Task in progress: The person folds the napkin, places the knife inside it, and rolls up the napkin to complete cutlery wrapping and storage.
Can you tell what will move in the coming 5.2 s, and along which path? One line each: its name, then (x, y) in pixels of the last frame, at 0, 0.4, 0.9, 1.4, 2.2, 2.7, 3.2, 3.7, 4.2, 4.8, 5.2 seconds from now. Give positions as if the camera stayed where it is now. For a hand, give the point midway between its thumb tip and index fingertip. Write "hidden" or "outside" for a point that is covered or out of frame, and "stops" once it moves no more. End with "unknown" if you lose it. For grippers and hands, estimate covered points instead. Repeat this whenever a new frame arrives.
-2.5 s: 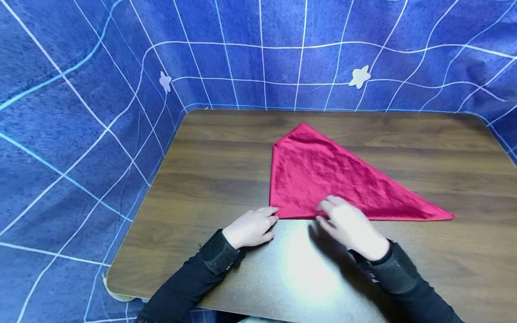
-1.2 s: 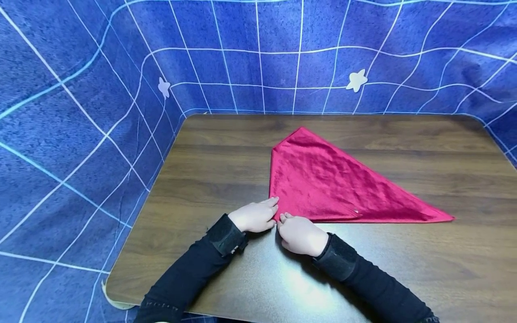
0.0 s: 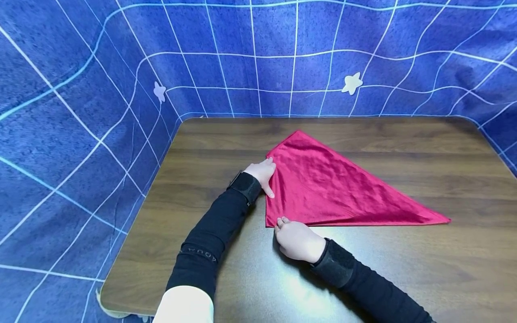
red satin napkin: (322, 187) (322, 187) (322, 187) (322, 187) (322, 187) (324, 185) (323, 184) (323, 184) (320, 183) (304, 184) (303, 182)
left hand: (269, 182) (270, 188) (279, 217) (308, 235) (333, 240) (331, 241) (331, 242) (333, 242) (332, 243) (324, 240) (274, 239)
right hand: (273, 237) (274, 238) (299, 231) (337, 229) (369, 212) (437, 218) unknown

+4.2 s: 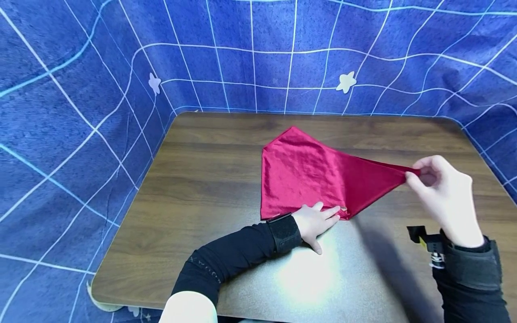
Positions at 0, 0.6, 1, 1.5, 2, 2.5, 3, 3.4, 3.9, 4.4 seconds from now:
red satin napkin: (316, 177) (301, 177) (299, 176) (300, 177) (301, 177) (300, 177) (297, 177) stops
left hand: (326, 236) (318, 232) (270, 232) (263, 220) (276, 207) (269, 210) (263, 210) (260, 210) (256, 214) (256, 217)
right hand: (406, 172) (320, 182) (298, 195) (280, 205) (276, 205) (298, 213) (324, 215) (322, 216) stops

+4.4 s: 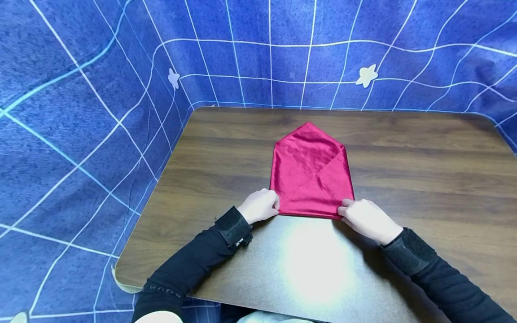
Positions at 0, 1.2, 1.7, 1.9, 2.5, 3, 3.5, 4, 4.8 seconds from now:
left hand: (270, 212) (284, 215) (287, 214) (287, 214) (292, 216) (292, 219) (290, 217) (284, 212) (278, 201)
right hand: (338, 217) (335, 218) (336, 213) (336, 212) (333, 215) (333, 212) (324, 216) (327, 214) (331, 207)

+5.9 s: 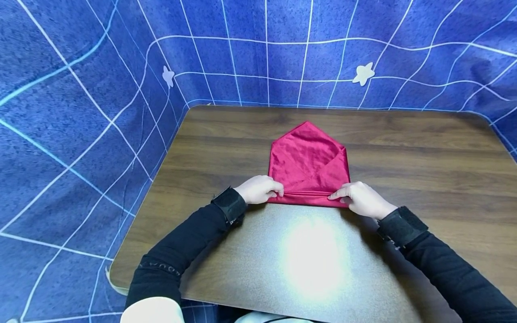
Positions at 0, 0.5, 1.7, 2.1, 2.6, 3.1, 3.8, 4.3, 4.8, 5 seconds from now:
left hand: (272, 196) (271, 195) (273, 202) (274, 199) (274, 197) (275, 193) (277, 190) (275, 186) (275, 190) (277, 195)
right hand: (332, 200) (337, 198) (335, 199) (332, 199) (334, 198) (336, 196) (334, 190) (335, 187) (331, 188) (331, 193)

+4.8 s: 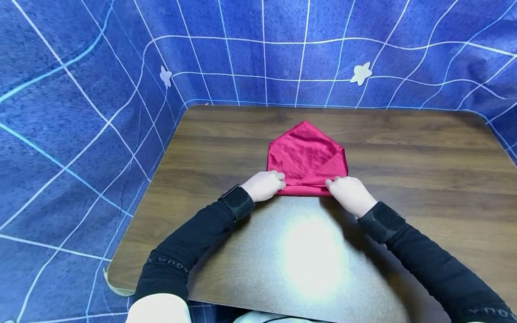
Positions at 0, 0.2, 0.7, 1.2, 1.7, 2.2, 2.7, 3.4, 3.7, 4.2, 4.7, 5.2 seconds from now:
right hand: (329, 187) (328, 192) (326, 191) (327, 190) (325, 186) (322, 183) (321, 181) (321, 180) (320, 178) (318, 178) (319, 178) (326, 179)

